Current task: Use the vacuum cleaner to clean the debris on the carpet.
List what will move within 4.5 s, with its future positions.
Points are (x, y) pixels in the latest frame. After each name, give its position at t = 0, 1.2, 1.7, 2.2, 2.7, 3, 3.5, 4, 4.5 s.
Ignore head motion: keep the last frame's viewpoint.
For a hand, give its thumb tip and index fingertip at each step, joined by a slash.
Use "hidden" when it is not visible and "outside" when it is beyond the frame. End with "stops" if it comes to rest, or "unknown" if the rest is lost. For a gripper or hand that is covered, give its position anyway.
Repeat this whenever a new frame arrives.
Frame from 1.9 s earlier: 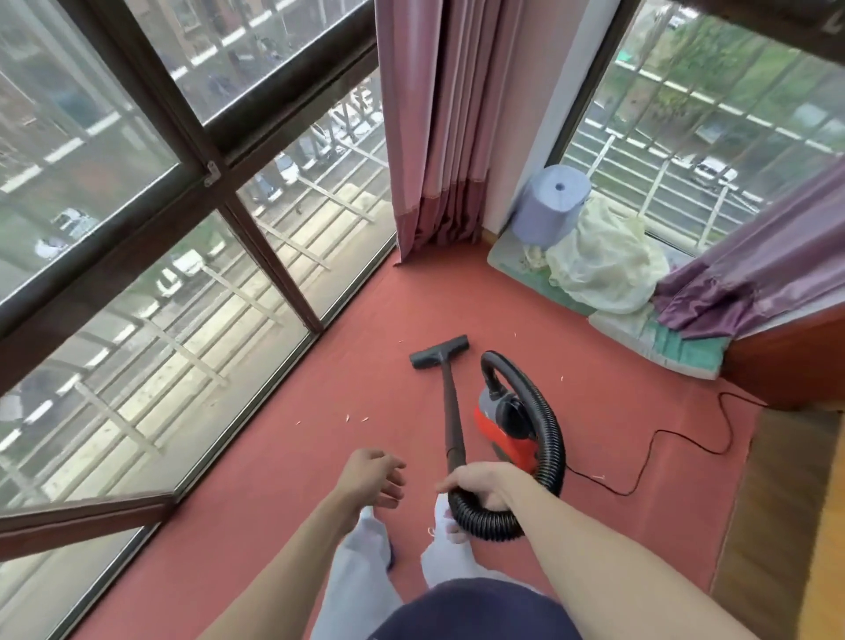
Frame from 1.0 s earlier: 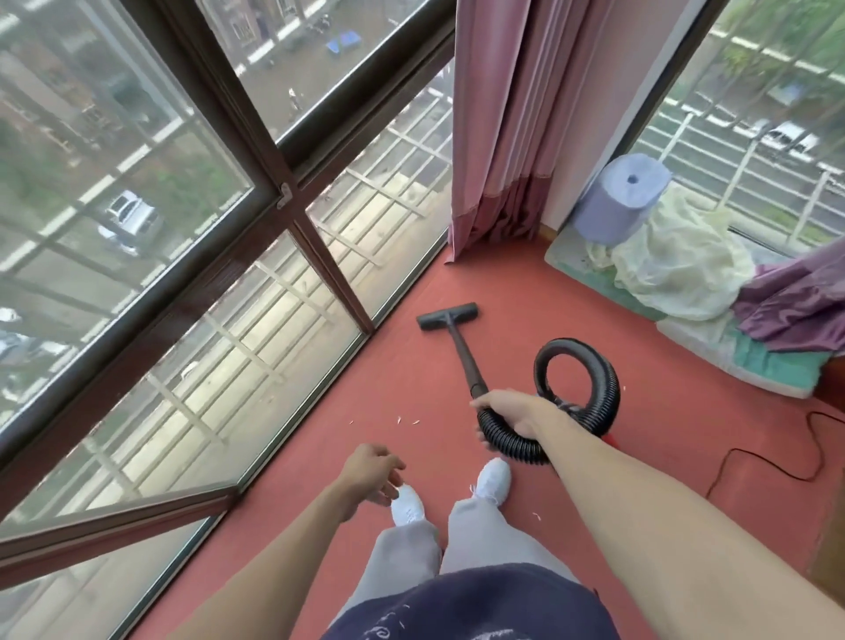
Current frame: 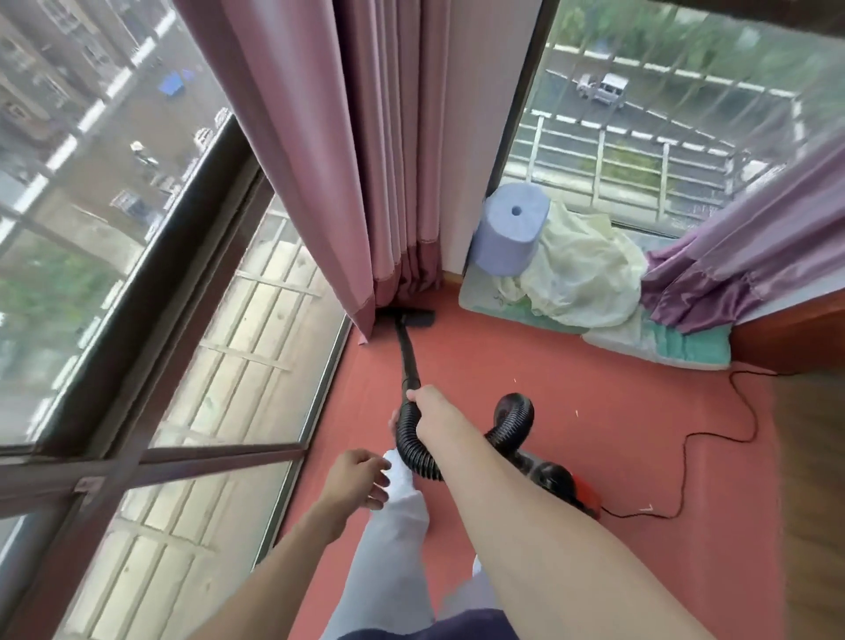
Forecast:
red and black vacuum cleaner with hose and wand: (409, 363) (454, 468) (449, 357) (423, 317) (435, 461) (414, 542) (451, 442) (462, 385) (533, 366)
left hand: (377, 468)/(387, 473) (456, 515)/(462, 525) (391, 423)/(398, 429) (367, 373)/(373, 380) (405, 452)/(408, 464) (367, 543)/(366, 555) (325, 460)/(327, 472) (379, 386)/(382, 397) (449, 361)/(451, 372)
right hand: (399, 400)/(403, 402) (443, 538)/(441, 555) (438, 399)/(438, 407) (396, 359)/(400, 367) (418, 538)/(410, 551) (373, 628)/(364, 637) (431, 491)/(420, 500) (422, 416)/(418, 421) (483, 392)/(482, 395)

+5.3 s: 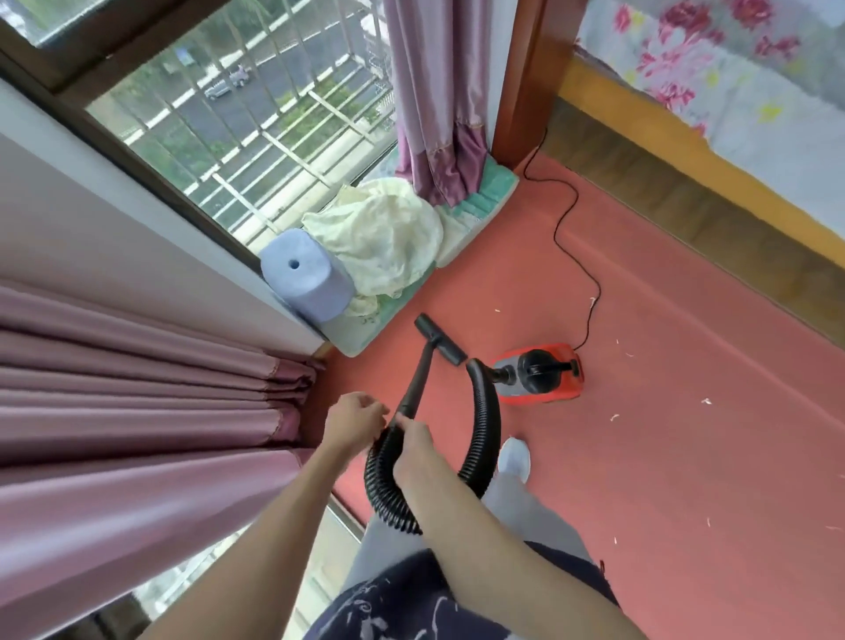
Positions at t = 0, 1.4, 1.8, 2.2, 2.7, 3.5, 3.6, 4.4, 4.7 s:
red and black vacuum cleaner with hose and wand: (416, 385) (551, 238) (522, 253) (544, 224) (544, 162) (562, 109) (557, 119) (655, 219) (685, 267)
left hand: (378, 411)/(390, 417) (394, 312)/(398, 320) (460, 256)/(466, 261) (469, 245)/(473, 254) (464, 181)/(469, 190) (457, 171)/(463, 178) (466, 173)/(473, 179) (619, 263)/(625, 271) (667, 296)/(670, 307)
right hand: (393, 420)/(387, 428) (546, 262)/(544, 274) (487, 290)/(479, 303) (528, 267)/(524, 269) (523, 189)/(513, 206) (551, 138)/(549, 142) (544, 150)/(541, 160) (663, 259)/(670, 268) (719, 305)/(732, 313)

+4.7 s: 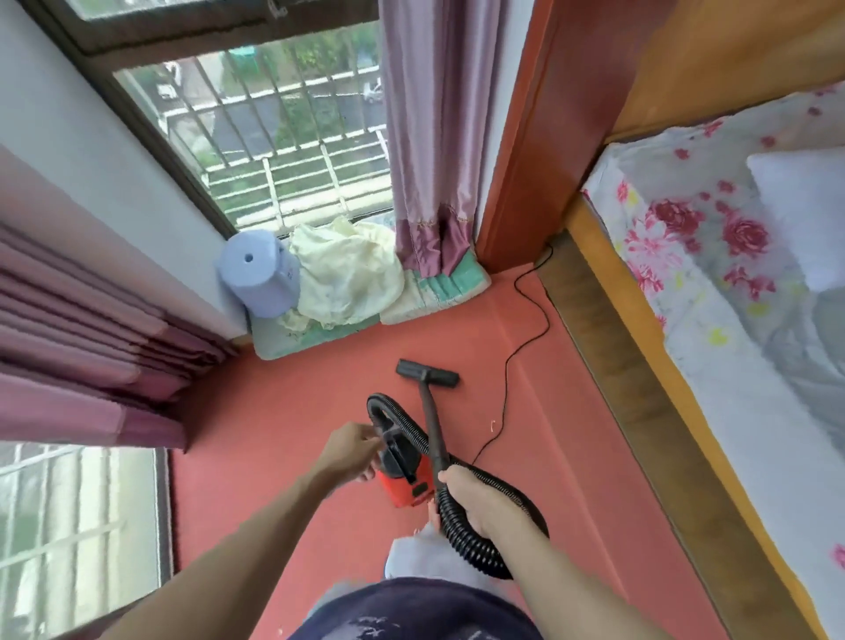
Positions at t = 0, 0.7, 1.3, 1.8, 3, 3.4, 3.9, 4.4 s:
red and black vacuum cleaner with hose and wand: (434, 430) (282, 594) outside (458, 618) (549, 564) (503, 636) outside outside
left hand: (378, 445)/(381, 457) outside outside outside outside outside outside outside
right hand: (441, 483)/(437, 496) (348, 609)/(361, 621) outside (506, 556)/(518, 543) (615, 510)/(577, 481) (543, 586)/(511, 570) outside outside

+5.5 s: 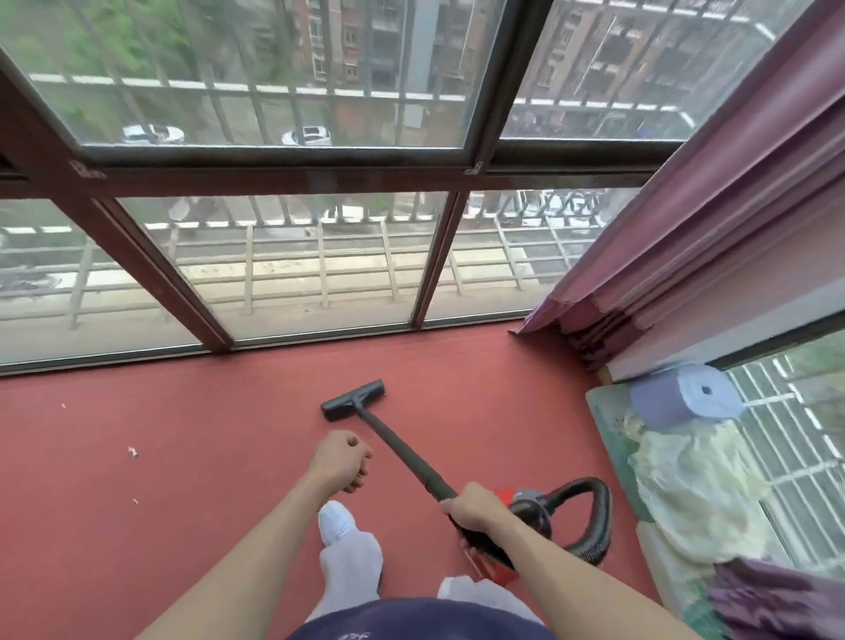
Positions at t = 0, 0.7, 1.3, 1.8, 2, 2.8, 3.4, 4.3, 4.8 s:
red and black vacuum cleaner with hose and wand: (409, 457) (526, 610) outside outside outside outside outside outside outside
left hand: (360, 454)/(367, 460) outside outside outside outside outside outside outside outside
right hand: (451, 510)/(459, 523) outside outside outside outside outside outside outside outside

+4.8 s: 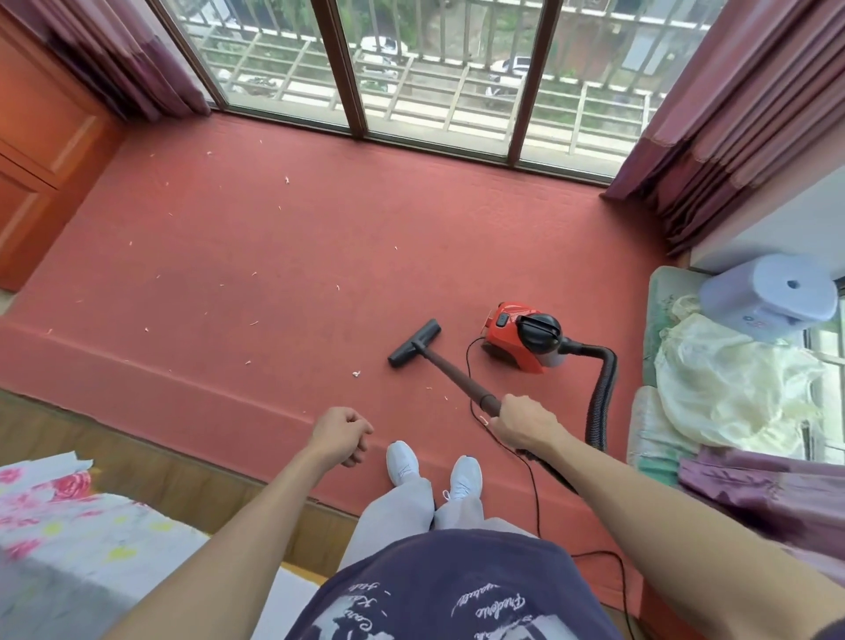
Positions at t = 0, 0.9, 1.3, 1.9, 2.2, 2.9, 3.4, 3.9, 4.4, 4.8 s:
red and black vacuum cleaner with hose and wand: (462, 380) (552, 413) (576, 441) (609, 452) (601, 468) (564, 463) (537, 509) (561, 485) (507, 396) (513, 395)
left hand: (360, 429)/(369, 436) (398, 454)/(407, 462) (408, 459)/(419, 466) (541, 481)/(552, 490) (538, 493)/(547, 500) (528, 573)/(540, 578) (510, 598)/(521, 599) (500, 602)/(511, 603) (515, 500)/(529, 501) (507, 499)/(519, 497)
right hand: (498, 419)/(507, 420) (661, 431)/(659, 438) (652, 447)/(665, 460) (675, 475)/(681, 485) (662, 513)/(665, 514) (619, 516)/(612, 508) (597, 547)/(601, 551) (623, 499)/(628, 506) (547, 409)/(559, 418) (560, 397)/(570, 397)

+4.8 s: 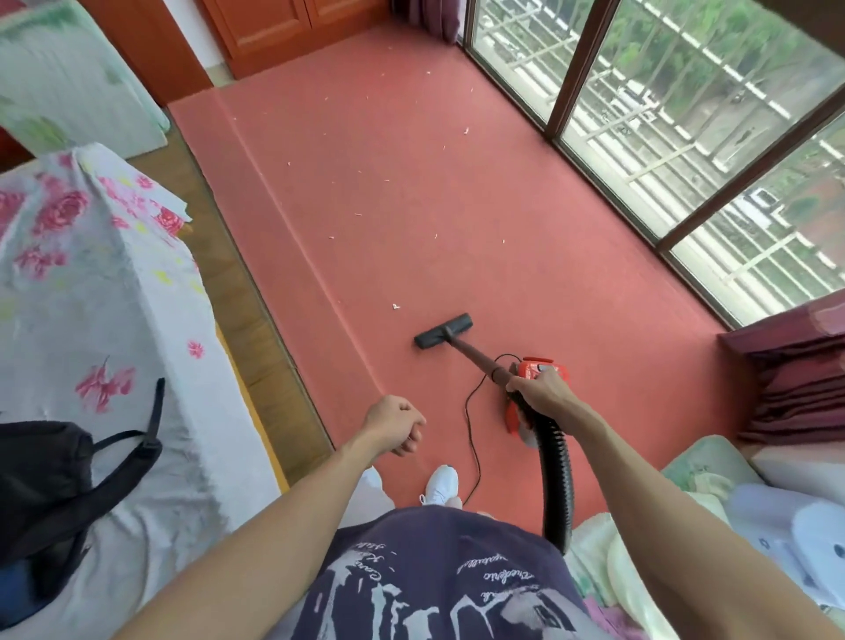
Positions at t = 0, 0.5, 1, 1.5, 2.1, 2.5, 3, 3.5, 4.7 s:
red and black vacuum cleaner with hose and wand: (482, 360) (438, 327) (390, 294) (377, 300) (377, 288) (398, 252) (400, 218) (421, 226) (430, 226)
left hand: (413, 420)/(422, 426) (373, 372)/(381, 376) (323, 331)/(333, 334) (298, 344)/(308, 346) (324, 325)/(331, 325) (337, 287)/(345, 287) (371, 268)/(380, 268) (398, 256)/(407, 260) (353, 247)/(359, 255)
right hand: (515, 390)/(523, 399) (472, 358)/(476, 370) (418, 329)/(427, 328) (415, 338)/(426, 340) (424, 318)/(430, 313) (456, 269)/(451, 260) (447, 218)/(439, 219) (461, 244)/(464, 246) (453, 244)/(454, 253)

